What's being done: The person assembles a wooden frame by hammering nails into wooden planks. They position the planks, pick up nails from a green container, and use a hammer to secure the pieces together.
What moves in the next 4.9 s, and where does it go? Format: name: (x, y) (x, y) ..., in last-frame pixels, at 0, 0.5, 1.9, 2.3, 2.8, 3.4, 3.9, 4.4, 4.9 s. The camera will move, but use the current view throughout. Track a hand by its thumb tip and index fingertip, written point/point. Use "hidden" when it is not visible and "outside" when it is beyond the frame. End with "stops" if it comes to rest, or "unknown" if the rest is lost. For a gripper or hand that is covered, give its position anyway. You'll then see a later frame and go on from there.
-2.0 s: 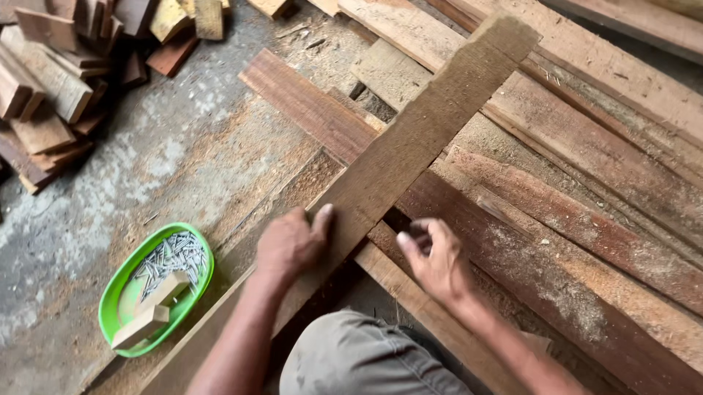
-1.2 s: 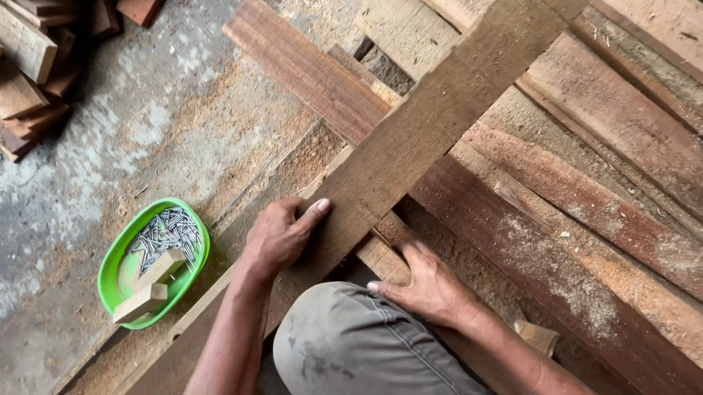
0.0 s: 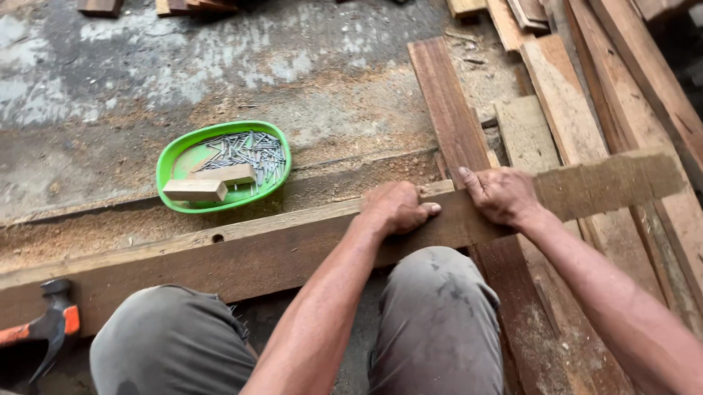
long brown wooden plank: (346, 244) (343, 240) (336, 246) (328, 248) (327, 250) (321, 249) (309, 252) (306, 255) (334, 232)
orange-handled claw hammer: (16, 334) (16, 334) (16, 334) (16, 334) (16, 334) (16, 334) (16, 334) outside (281, 198)
left hand: (436, 210)/(417, 215) (439, 209)/(425, 211) (426, 208)/(427, 206) (419, 209)/(425, 206) (433, 211)/(428, 207) (424, 207)/(420, 202) outside/(6, 243) (1, 342)/outside (301, 233)/(287, 215)
right hand: (462, 172)/(482, 198) (463, 168)/(474, 191) (441, 199)/(441, 205) (440, 200)/(435, 201) (447, 198)/(442, 199) (448, 198)/(448, 200) (447, 193)/(449, 198) (448, 192)/(455, 199) (443, 185)/(462, 208)

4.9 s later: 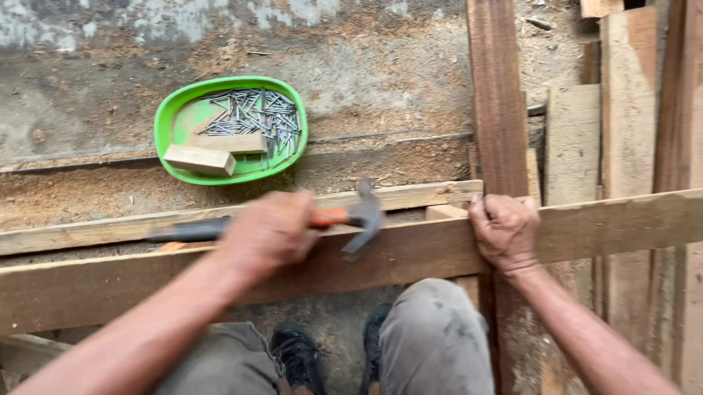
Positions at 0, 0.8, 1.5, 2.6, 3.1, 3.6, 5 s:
long brown wooden plank: (357, 261) (399, 254) (392, 246) (250, 257) (130, 273) outside (78, 262)
orange-handled claw hammer: (302, 219) (426, 222) (422, 225) outside outside outside outside
left hand: (317, 236)/(303, 218) (430, 253)/(402, 231) (433, 249)/(404, 230) outside outside outside outside
right hand: (475, 197)/(491, 226) (479, 189)/(488, 209) (475, 197)/(488, 213) (433, 224)/(432, 214) unknown

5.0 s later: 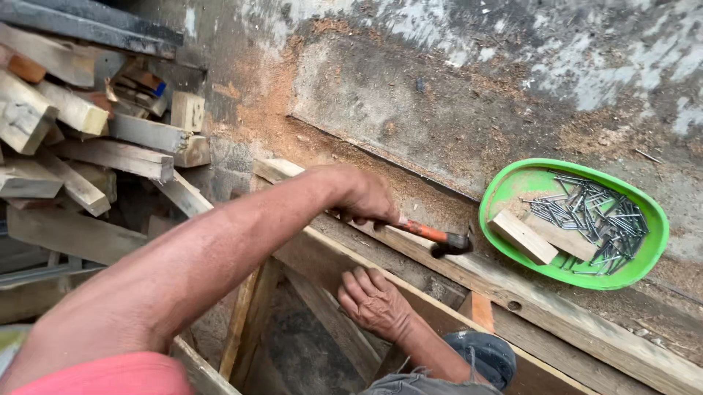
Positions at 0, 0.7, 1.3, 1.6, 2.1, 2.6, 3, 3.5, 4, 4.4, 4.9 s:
long brown wooden plank: (461, 335) outside outside outside outside outside outside outside outside outside outside
orange-handled claw hammer: (401, 224) (432, 226) outside outside outside outside (699, 381) outside outside outside outside
left hand: (395, 220)/(384, 235) (441, 238)/(418, 219) outside outside outside outside (698, 394)/(669, 354) outside outside outside outside
right hand: (344, 298)/(342, 287) (432, 311)/(436, 297) outside outside outside outside outside outside outside outside outside

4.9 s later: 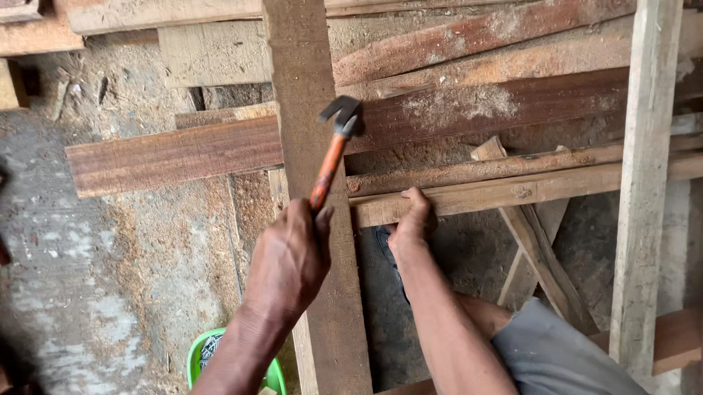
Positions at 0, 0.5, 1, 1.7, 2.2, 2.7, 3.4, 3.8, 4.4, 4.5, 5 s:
orange-handled claw hammer: (321, 192) (337, 211) (340, 282) (257, 331) (243, 267) (256, 278) outside outside outside outside outside
steel nail: hidden hidden hidden hidden hidden hidden hidden hidden (230, 361) (224, 364) outside
left hand: (326, 211)/(313, 225) (344, 226)/(337, 242) (342, 302)/(328, 311) (267, 348)/(247, 349) (242, 262)/(235, 264) (249, 281)/(247, 291) outside outside outside outside outside
right hand: (403, 192)/(417, 199) (404, 195)/(404, 202) (406, 198)/(402, 196) (405, 197)/(412, 207) (405, 195)/(423, 196) (409, 195)/(426, 197) (386, 217)/(421, 226) (233, 355)/(242, 371) (237, 359)/(236, 355) (231, 363)/(230, 359) (237, 393)/(234, 388)

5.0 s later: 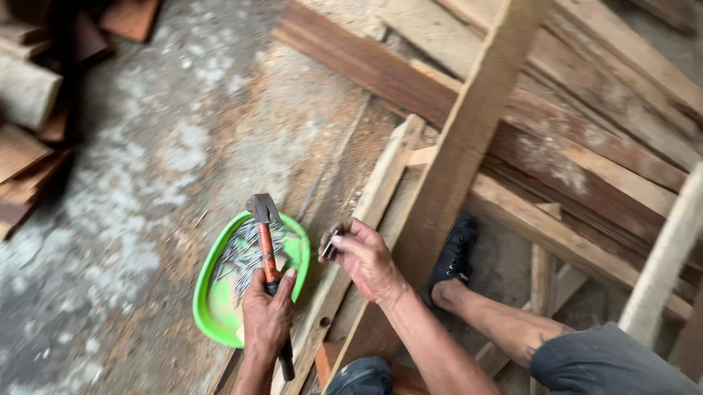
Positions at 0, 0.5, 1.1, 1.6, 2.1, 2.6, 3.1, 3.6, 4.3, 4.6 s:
long brown wooden plank: (423, 236) (423, 236) (423, 236) (423, 236) (423, 236) (423, 236) (423, 236) (423, 236) (428, 208) (425, 214)
orange-handled claw hammer: (269, 267) (353, 237) (387, 209) (392, 209) (415, 200) (430, 195) (440, 188) (448, 182) (497, 175) (439, 170)
steel nail: (331, 245) (475, 162) (472, 159) (468, 158) (462, 154) (460, 161) stops
left hand: (292, 271)/(278, 288) (363, 259)/(356, 261) (396, 229)/(395, 224) (399, 236)/(392, 220) (416, 222)/(403, 223) (431, 214)/(412, 221) (440, 206)/(419, 219) (448, 209)/(428, 213) (496, 220)/(489, 194) (437, 195)/(415, 204)
right hand: (334, 240)/(334, 234) (466, 160)/(469, 156) (468, 158)/(465, 160) (466, 158)/(464, 157) (460, 156)/(458, 152) (461, 169)/(461, 177) (455, 159)/(455, 152) (453, 176)/(480, 165) (426, 218)/(433, 206) (422, 221)/(430, 209)

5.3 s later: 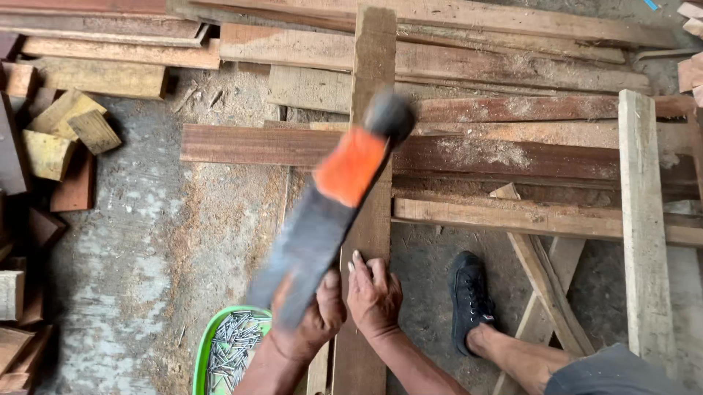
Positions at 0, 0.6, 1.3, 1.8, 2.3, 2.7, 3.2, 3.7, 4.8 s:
orange-handled claw hammer: (319, 236) (328, 249) (328, 253) (328, 253) (335, 245) (367, 248) (365, 242) (368, 250) (388, 240)
steel nail: hidden hidden (388, 293) (394, 250) (394, 207) (393, 208) (392, 212) (390, 214) hidden
left hand: (330, 283)/(323, 254) (329, 264)/(316, 274) (332, 267)/(318, 280) (333, 267)/(320, 280) (337, 263)/(321, 282) (370, 265)/(344, 272) (364, 259)/(344, 279) (370, 265)/(345, 278) (388, 261)/(355, 268)
right hand: (352, 266)/(354, 254) (356, 271)/(358, 256) (376, 292)/(378, 288) (394, 257)/(390, 256) (392, 211)/(389, 207) (390, 212)/(388, 208) (394, 219)/(389, 212) (387, 214)/(386, 210) (364, 250)/(382, 270)

